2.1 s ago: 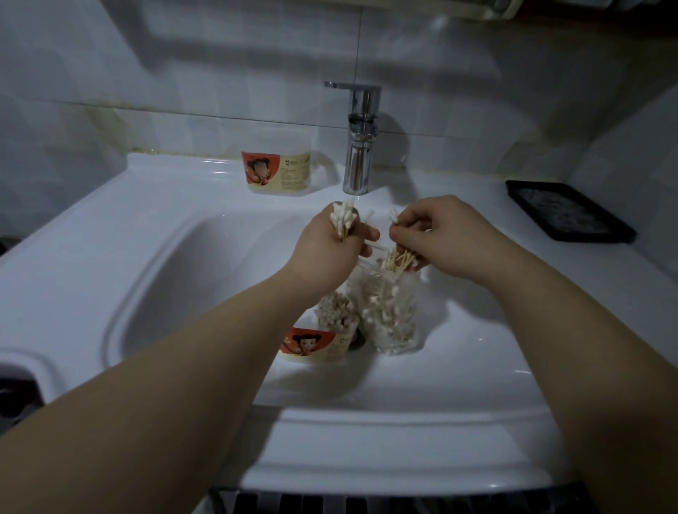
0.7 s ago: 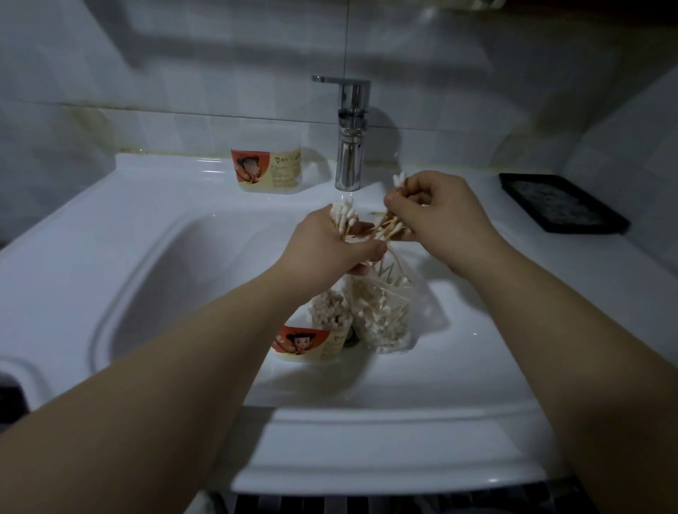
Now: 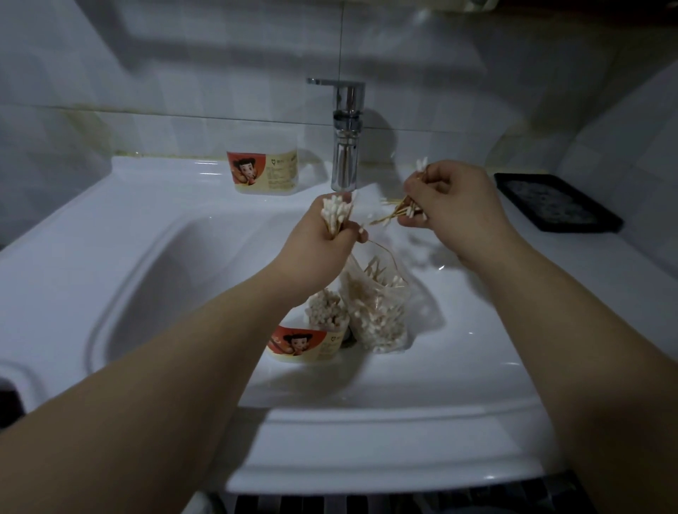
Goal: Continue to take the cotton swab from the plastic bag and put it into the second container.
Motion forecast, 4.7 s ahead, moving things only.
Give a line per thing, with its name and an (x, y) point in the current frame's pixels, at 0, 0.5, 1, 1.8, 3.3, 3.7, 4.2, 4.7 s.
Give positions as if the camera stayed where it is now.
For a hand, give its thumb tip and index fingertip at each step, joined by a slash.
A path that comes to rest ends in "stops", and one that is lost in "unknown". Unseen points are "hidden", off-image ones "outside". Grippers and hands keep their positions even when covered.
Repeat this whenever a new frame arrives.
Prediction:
large bundle of cotton swabs: (336, 215) (338, 223) (344, 230) (323, 204) (333, 215) (322, 220) (340, 237) (343, 240)
small bunch of cotton swabs: (407, 205) (389, 211) (400, 212) (392, 207) hidden hidden hidden hidden
left hand: (349, 226)/(355, 206) (379, 227)/(362, 234) (378, 250)/(365, 250) (346, 191)/(356, 208) (367, 215)/(362, 226) (344, 210)/(346, 220) (366, 229)/(380, 236) (361, 237)/(382, 239)
right hand: (410, 182)/(410, 193) (381, 201)/(387, 208) (386, 198)/(389, 207) (380, 193)/(371, 206) (360, 240)/(361, 245) (340, 271)/(344, 198) (336, 282)/(334, 180) (344, 278)/(316, 194)

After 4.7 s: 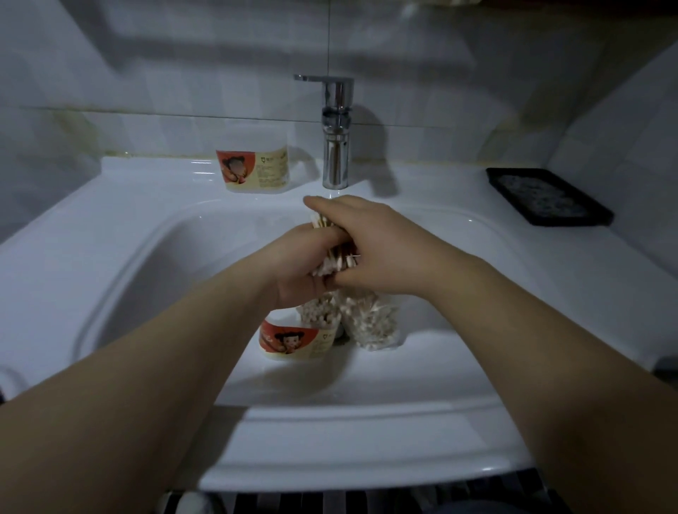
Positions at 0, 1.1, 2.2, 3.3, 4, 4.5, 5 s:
large bundle of cotton swabs: (333, 237) (308, 228) (319, 229) (326, 230) (333, 234) (319, 223) (320, 217)
small bunch of cotton swabs: hidden hidden (363, 248) (378, 240) (366, 238) (367, 215) (364, 228)
left hand: (350, 234)/(371, 236) (335, 214)/(329, 228) (341, 243)/(339, 243) (345, 246)/(345, 243) (349, 249)/(361, 248) (342, 223)/(349, 232) (354, 211)/(344, 230)
right hand: (334, 275)/(304, 191) (339, 294)/(351, 283) (362, 249)/(360, 247) (373, 235)/(366, 228) (375, 235)/(368, 228) (388, 212)/(384, 203) (361, 226)/(358, 213)

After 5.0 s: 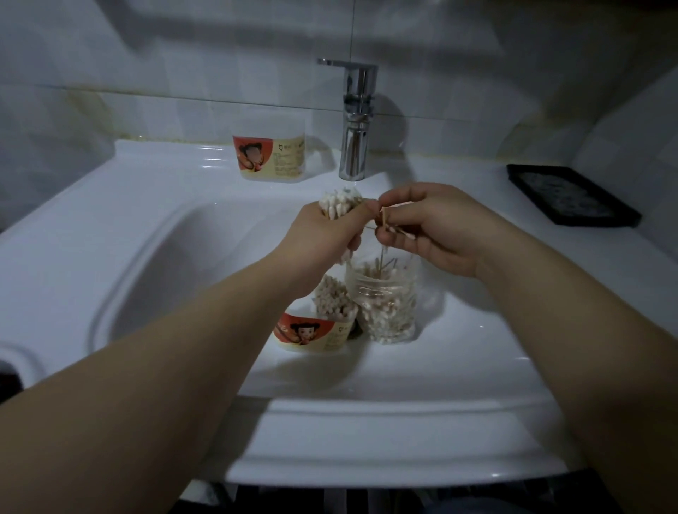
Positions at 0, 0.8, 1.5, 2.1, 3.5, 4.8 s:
large bundle of cotton swabs: (340, 208) (323, 199) (348, 212) (332, 205) (310, 199) (350, 228)
small bunch of cotton swabs: (385, 220) (371, 211) (379, 221) (374, 221) (359, 236) hidden
left hand: (376, 202)/(364, 221) (351, 190)/(349, 204) (378, 208)/(369, 229) (363, 196)/(366, 206) (323, 179)/(327, 182) (378, 210)/(394, 220)
right hand: (382, 219)/(379, 205) (400, 217)/(394, 206) (375, 198)/(377, 187) (363, 223)/(365, 245) (364, 247)/(372, 259) (347, 271)/(343, 182)

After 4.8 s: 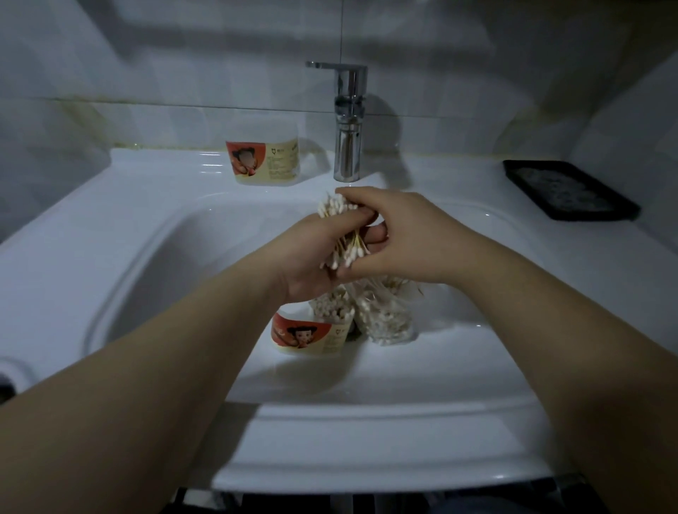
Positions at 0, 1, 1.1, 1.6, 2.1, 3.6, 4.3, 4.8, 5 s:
large bundle of cotton swabs: (342, 230) (309, 211) (310, 213) (326, 224) (336, 223) (341, 231) (336, 220) (339, 222) (344, 227)
small bunch of cotton swabs: hidden hidden hidden hidden hidden (388, 257) (388, 251) (398, 234) (400, 220)
left hand: (370, 211)/(387, 220) (342, 199)/(338, 210) (343, 202)/(341, 214) (355, 211)/(352, 222) (367, 223)/(367, 235) (355, 250)/(353, 253) (358, 225)/(350, 237) (370, 225)/(359, 234) (389, 239)/(367, 238)
right hand: (341, 273)/(335, 184) (382, 239)/(357, 230) (386, 269)/(362, 269) (377, 282)/(372, 281) (378, 279)/(374, 278) (376, 258)/(370, 254) (384, 244)/(379, 248) (405, 215)/(399, 219) (411, 203)/(406, 205)

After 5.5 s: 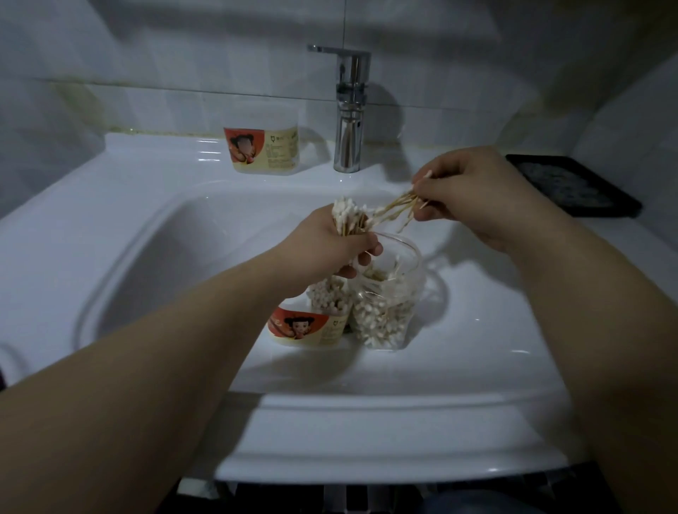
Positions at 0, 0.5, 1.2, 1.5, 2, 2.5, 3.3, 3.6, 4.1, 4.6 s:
small bunch of cotton swabs: (400, 206) (390, 231) (403, 229) (413, 230) (393, 240) (390, 223) (368, 214) (384, 204) hidden hidden
left hand: (372, 236)/(371, 236) (383, 214)/(365, 231) (366, 237)/(370, 230) (362, 216)/(365, 218) (374, 220)/(372, 224) (366, 207)/(369, 221) (368, 210)/(369, 225) (375, 216)/(381, 226) (371, 216)/(380, 224) (365, 207)/(375, 208)
right hand: (420, 189)/(417, 190) (399, 213)/(393, 216) (409, 211)/(396, 212) (420, 210)/(407, 212) (391, 224)/(381, 218) (393, 209)/(391, 194) (400, 219)/(388, 198) (389, 212)/(384, 180) (370, 229)/(356, 181) (337, 270)/(336, 182)

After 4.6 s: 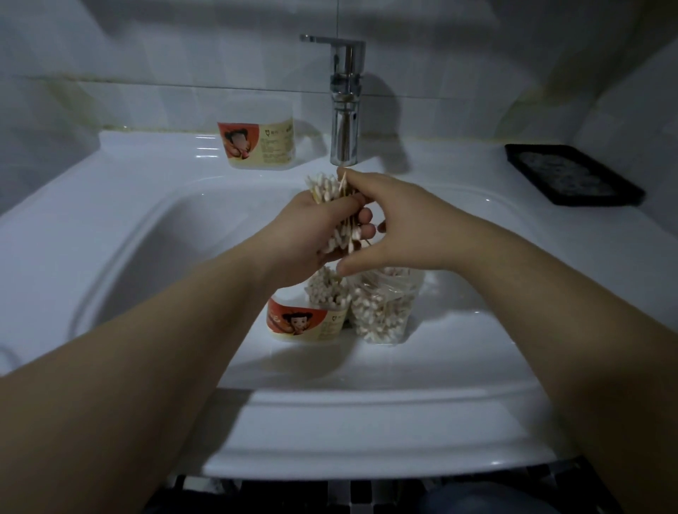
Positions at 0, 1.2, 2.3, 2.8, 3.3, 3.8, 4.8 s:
large bundle of cotton swabs: (337, 213) (323, 204) (327, 199) (341, 209) (345, 211) (349, 214) (357, 222)
small bunch of cotton swabs: hidden hidden hidden hidden (384, 269) (384, 261) (392, 247)
left hand: (361, 200)/(371, 201) (344, 187)/(345, 197) (354, 194)/(355, 200) (366, 208)/(364, 215) (371, 213)/(367, 220) (370, 222)/(366, 232) (379, 234)/(368, 239)
right hand: (334, 264)/(331, 175) (373, 236)/(385, 246) (377, 300)/(366, 287) (370, 270)/(363, 272) (384, 274)/(368, 278) (384, 264)/(373, 263) (383, 243)/(380, 232)

